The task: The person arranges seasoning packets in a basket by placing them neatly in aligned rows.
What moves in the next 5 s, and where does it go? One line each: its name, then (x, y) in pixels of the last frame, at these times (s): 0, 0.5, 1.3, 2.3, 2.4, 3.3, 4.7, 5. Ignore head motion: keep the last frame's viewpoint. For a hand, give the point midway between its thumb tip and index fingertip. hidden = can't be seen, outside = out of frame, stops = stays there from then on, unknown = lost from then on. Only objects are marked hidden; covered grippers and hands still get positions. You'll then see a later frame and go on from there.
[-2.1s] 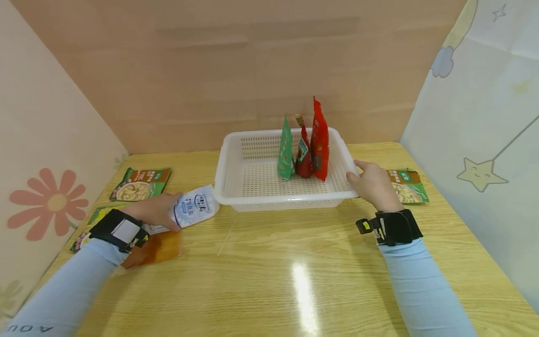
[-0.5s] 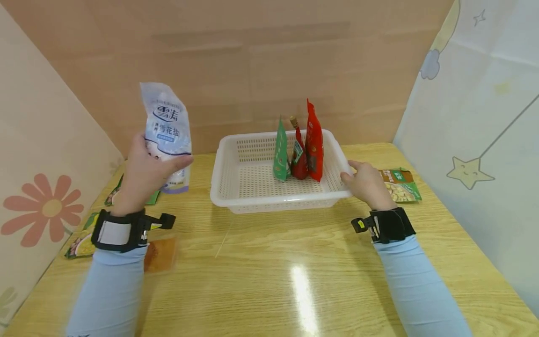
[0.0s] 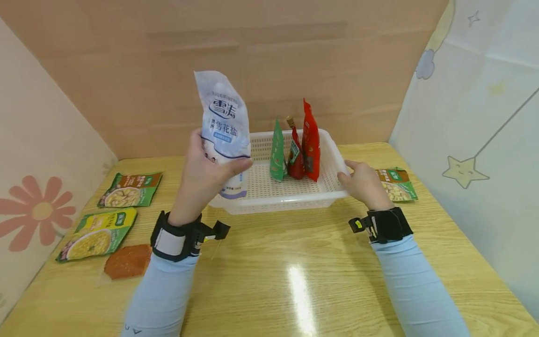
white and blue salt pouch: (226, 133) (248, 143) (267, 151) (263, 160) (253, 165) (241, 166) (217, 153) (225, 151)
left hand: (235, 144) (257, 152) (274, 163) (283, 161) (278, 164) (256, 161) (219, 142) (228, 139)
right hand: (347, 167) (348, 160) (271, 191) (292, 173) (289, 177) (278, 183) (349, 158) (348, 164)

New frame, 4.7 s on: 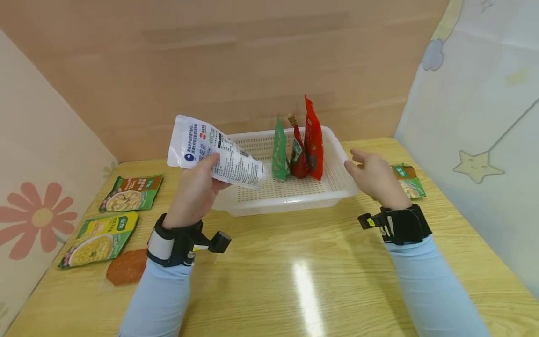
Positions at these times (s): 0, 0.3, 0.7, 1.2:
white and blue salt pouch: (216, 154) (224, 152) (240, 143) (254, 148)
left hand: (217, 143) (227, 140) (241, 128) (254, 134)

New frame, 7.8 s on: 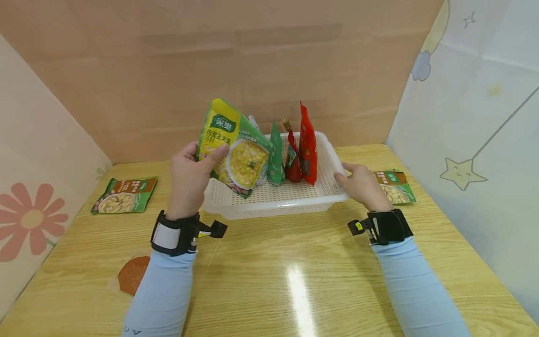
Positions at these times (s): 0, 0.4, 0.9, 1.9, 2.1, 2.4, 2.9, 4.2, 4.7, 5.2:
yellow and green corn soup packet: (235, 149) (258, 155) (268, 159) (276, 160) (273, 163) (258, 173) (252, 177) (228, 145) (246, 156) (251, 169)
left hand: (225, 145) (249, 150) (260, 155) (272, 162) (279, 165) (272, 162) (255, 164) (225, 129) (245, 143) (254, 159)
right hand: (344, 169) (343, 158) (297, 188) (290, 183) (291, 179) (282, 191) (274, 196) (345, 167) (342, 169) (341, 170)

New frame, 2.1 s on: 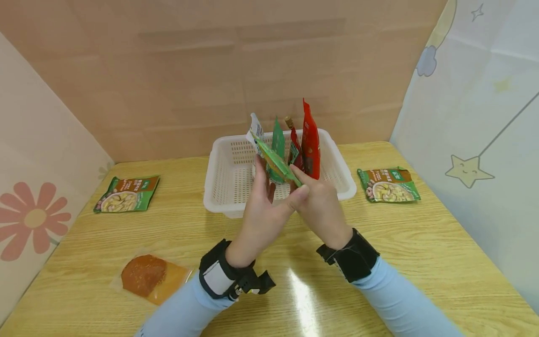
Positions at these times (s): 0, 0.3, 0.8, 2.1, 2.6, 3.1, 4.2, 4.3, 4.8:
yellow and green corn soup packet: (276, 162) (261, 172) (254, 176) (232, 143) (251, 154) (256, 167) (250, 163) stops
left hand: (282, 163) (274, 160) (258, 162) (227, 128) (247, 141) (256, 157) (219, 145) (207, 157) (162, 258)
right hand: (293, 177) (284, 189) (276, 195) (348, 165) (345, 167) stops

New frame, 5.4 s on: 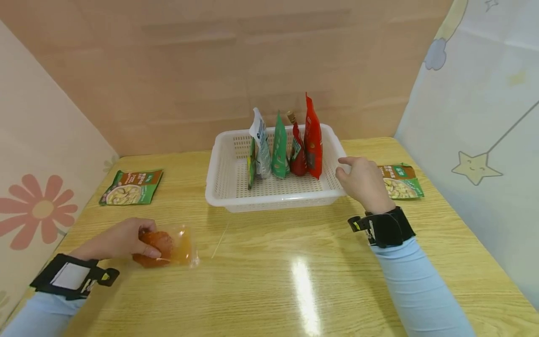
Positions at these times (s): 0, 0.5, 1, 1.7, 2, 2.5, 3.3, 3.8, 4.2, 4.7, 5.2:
clear packet of chili powder: (165, 248) (179, 169) (215, 127) (269, 150) (269, 152) (260, 155) (237, 171) (219, 160) (200, 155) (211, 144) (232, 145)
left hand: (158, 252) (178, 179) (219, 143) (269, 176) (268, 168) (259, 153) (255, 165) (230, 150) (211, 143) (218, 131) (233, 131)
right hand: (344, 165) (345, 164) (341, 157) (288, 178) (289, 179) (288, 173) (270, 190) (272, 187) (328, 156) (348, 161) (349, 162)

